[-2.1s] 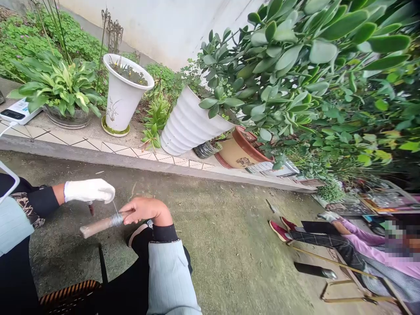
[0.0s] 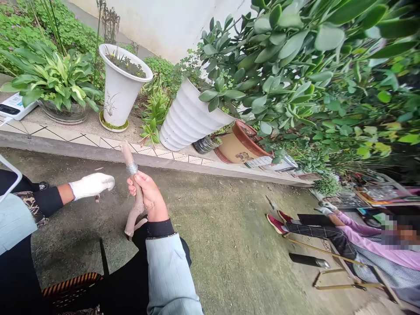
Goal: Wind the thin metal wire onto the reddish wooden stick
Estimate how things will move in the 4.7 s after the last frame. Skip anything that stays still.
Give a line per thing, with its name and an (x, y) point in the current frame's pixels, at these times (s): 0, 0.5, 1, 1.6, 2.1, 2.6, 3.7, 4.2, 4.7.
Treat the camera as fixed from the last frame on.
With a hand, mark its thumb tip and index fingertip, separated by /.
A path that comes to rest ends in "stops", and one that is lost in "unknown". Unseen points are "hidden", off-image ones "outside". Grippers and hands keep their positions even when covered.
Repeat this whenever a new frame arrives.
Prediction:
pale crooked wooden stick: (137, 187) (121, 195) (117, 213) (119, 214) (133, 176) (129, 190) (131, 172) (118, 198) (137, 177)
reddish wooden stick: (97, 198) (98, 201) (99, 205) (90, 207) hidden hidden hidden (71, 202) (103, 206)
thin metal wire: (132, 170) (112, 190) (112, 214) (114, 214) (127, 173) (121, 183) (124, 163) (111, 196) (128, 170)
right hand: (134, 175)/(134, 178) (120, 195)/(112, 195) (120, 215)/(120, 213) (120, 220)/(122, 219) (128, 179)/(130, 180) (121, 191)/(124, 194) (125, 171)/(126, 175) (115, 208)/(111, 203) (129, 179)/(130, 181)

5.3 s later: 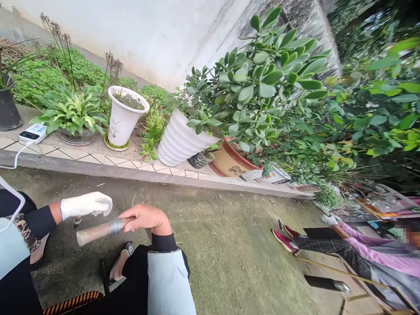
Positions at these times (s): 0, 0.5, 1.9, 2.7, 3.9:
pale crooked wooden stick: (121, 224) (132, 202) (128, 205) (133, 196) (133, 195)
reddish wooden stick: (77, 221) hidden (116, 218) (117, 199) (119, 226)
thin metal wire: (115, 226) (127, 201) (122, 203) (130, 185) (136, 184)
left hand: (112, 209)/(105, 215) (112, 215)/(105, 221) (110, 207)/(112, 207) (111, 186)/(110, 189) (113, 196)/(123, 193)
right hand: (124, 232)/(118, 226) (131, 208)/(133, 207) (125, 213)/(118, 205) (132, 192)/(125, 187) (138, 192)/(125, 187)

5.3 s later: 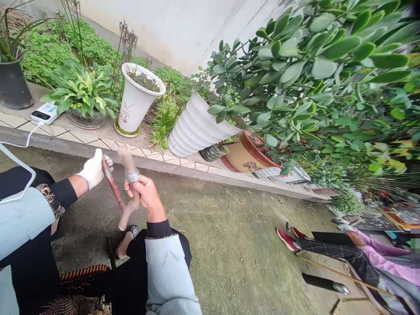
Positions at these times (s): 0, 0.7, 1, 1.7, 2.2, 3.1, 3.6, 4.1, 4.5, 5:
pale crooked wooden stick: (135, 187) (144, 179) (146, 181) (140, 185) (151, 183) (152, 189) (137, 196) (151, 187) (132, 214) (148, 185)
reddish wooden stick: hidden (107, 198) (117, 192) (118, 211) (121, 207) (127, 201) (120, 201) (114, 202) stops
thin metal wire: (132, 175) (142, 166) (141, 170) (135, 182) (147, 173) (146, 179) (132, 195) (144, 178) (128, 215) (144, 181)
right hand: (131, 184)/(127, 184) (141, 173)/(135, 170) (141, 175)/(138, 178) (137, 189)/(139, 191) (147, 179)/(145, 182) (149, 186)/(145, 189) (137, 200)/(139, 201) (146, 185)/(143, 186) (135, 219)/(134, 218) (138, 186)/(144, 189)

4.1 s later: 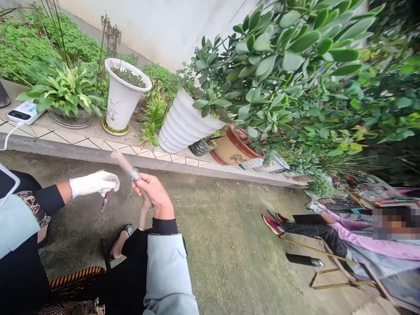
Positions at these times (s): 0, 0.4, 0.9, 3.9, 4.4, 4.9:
pale crooked wooden stick: (140, 184) (124, 212) (139, 182) (115, 202) (130, 185) (123, 193)
reddish wooden stick: (104, 201) (104, 202) (104, 202) hidden hidden (75, 220)
thin metal wire: (134, 175) (119, 213) (134, 178) (109, 200) (126, 183) (117, 191)
left hand: (118, 187)/(116, 191) (111, 195)/(107, 198) (116, 195)/(112, 200) (110, 190)/(106, 193) (108, 202)/(104, 207) (111, 189)/(109, 193)
right hand: (136, 181)/(133, 183) (127, 217)/(126, 216) (128, 184)/(134, 186) (107, 211)/(112, 208) (124, 189)/(128, 186) (115, 199)/(115, 193)

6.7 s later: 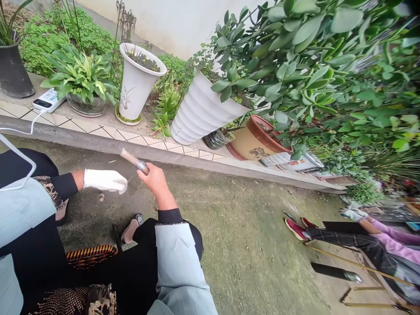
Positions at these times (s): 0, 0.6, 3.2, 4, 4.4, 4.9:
pale crooked wooden stick: (145, 170) (157, 171) (147, 174) (136, 179) (140, 176) (126, 191)
reddish wooden stick: hidden (104, 195) (106, 198) (98, 194) (94, 192) (99, 196)
thin metal wire: (141, 166) (155, 161) (143, 172) (132, 177) (134, 172) (122, 191)
right hand: (139, 172)/(141, 172) (150, 165)/(149, 169) (140, 178)/(144, 178) (132, 183)/(136, 182) (131, 179)/(132, 180) (125, 198)/(131, 197)

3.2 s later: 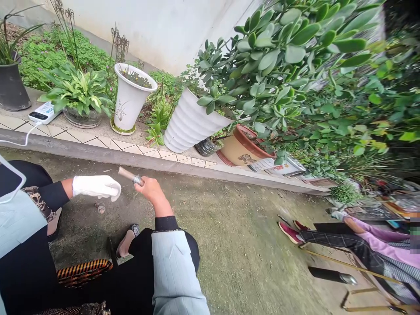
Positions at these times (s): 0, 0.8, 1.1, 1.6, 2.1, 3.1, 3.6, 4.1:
pale crooked wooden stick: (141, 182) (131, 187) (134, 184) (121, 201) (140, 178) (129, 192) (144, 178) (129, 194)
reddish wooden stick: (100, 208) (92, 204) (88, 203) (93, 206) (99, 209) (99, 208) (103, 208) (92, 204)
thin metal wire: (137, 180) (127, 185) (128, 181) (117, 201) (137, 172) (125, 191) (140, 172) (123, 193)
right hand: (135, 186)/(139, 187) (127, 192)/(131, 191) (126, 188)/(127, 188) (120, 207)/(126, 206) (135, 176)/(135, 180) (127, 198)/(131, 197) (137, 177)/(139, 180) (123, 200)/(124, 199)

